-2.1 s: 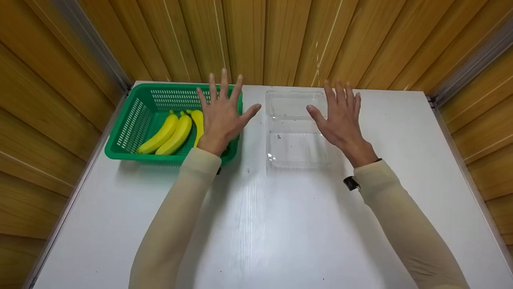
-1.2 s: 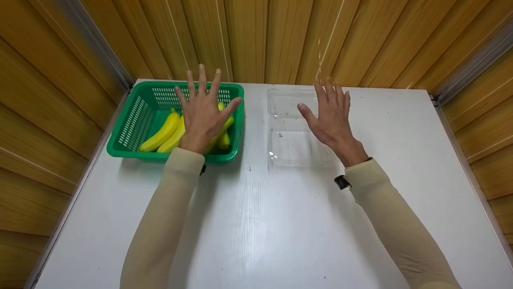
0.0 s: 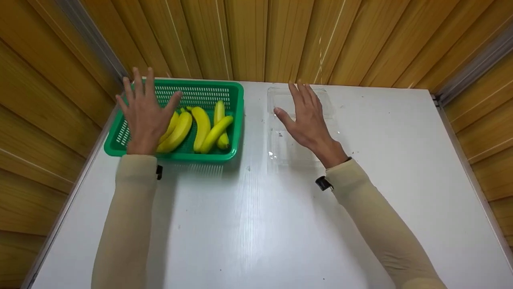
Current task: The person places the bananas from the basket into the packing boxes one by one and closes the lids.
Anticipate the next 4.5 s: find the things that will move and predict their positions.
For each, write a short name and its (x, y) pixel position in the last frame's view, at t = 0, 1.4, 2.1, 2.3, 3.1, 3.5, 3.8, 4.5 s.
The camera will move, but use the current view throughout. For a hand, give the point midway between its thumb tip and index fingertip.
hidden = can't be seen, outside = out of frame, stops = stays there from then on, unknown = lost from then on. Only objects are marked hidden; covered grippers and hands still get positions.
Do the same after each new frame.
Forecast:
left hand: (169, 83) (126, 113) (122, 119) (121, 119) stops
right hand: (287, 98) (264, 106) (265, 108) unknown

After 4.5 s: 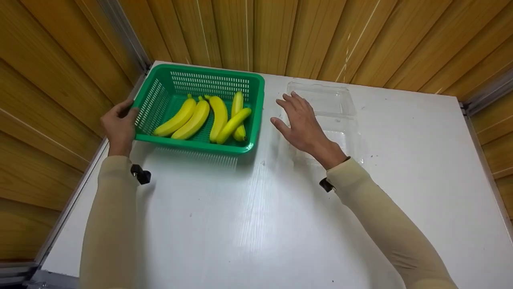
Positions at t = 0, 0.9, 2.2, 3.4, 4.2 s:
small yellow banana: (232, 124) (232, 124) (232, 124) (228, 128) (220, 119)
right hand: (279, 112) (274, 114) (235, 123) (233, 129) (230, 120)

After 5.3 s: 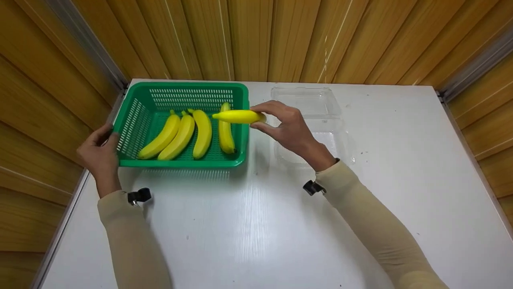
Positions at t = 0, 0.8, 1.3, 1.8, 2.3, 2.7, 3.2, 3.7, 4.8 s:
small yellow banana: (240, 116) (277, 110) (294, 110) (304, 114) (310, 121) (310, 127) (305, 132) (306, 133) (304, 139)
right hand: (255, 120) (292, 115) (309, 116) (318, 119) (322, 125) (320, 130) (314, 135) (313, 136) (312, 142)

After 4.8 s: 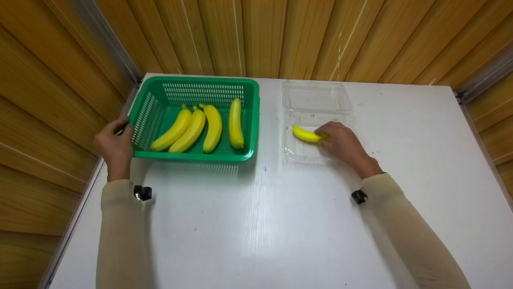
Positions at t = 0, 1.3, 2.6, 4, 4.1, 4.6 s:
right hand: (322, 140) (321, 142) (285, 126) (238, 128) (236, 129) (227, 132)

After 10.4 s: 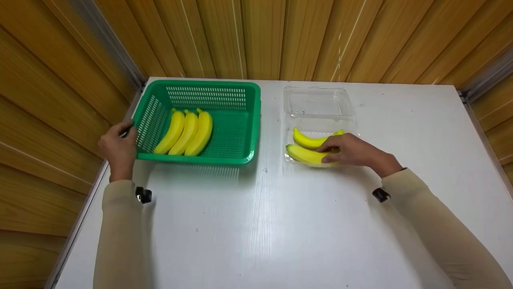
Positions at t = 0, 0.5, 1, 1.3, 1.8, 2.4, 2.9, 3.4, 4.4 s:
right hand: (324, 161) (326, 159) (327, 152) (328, 146) (325, 144) (314, 138) (267, 130) (238, 143) (211, 140)

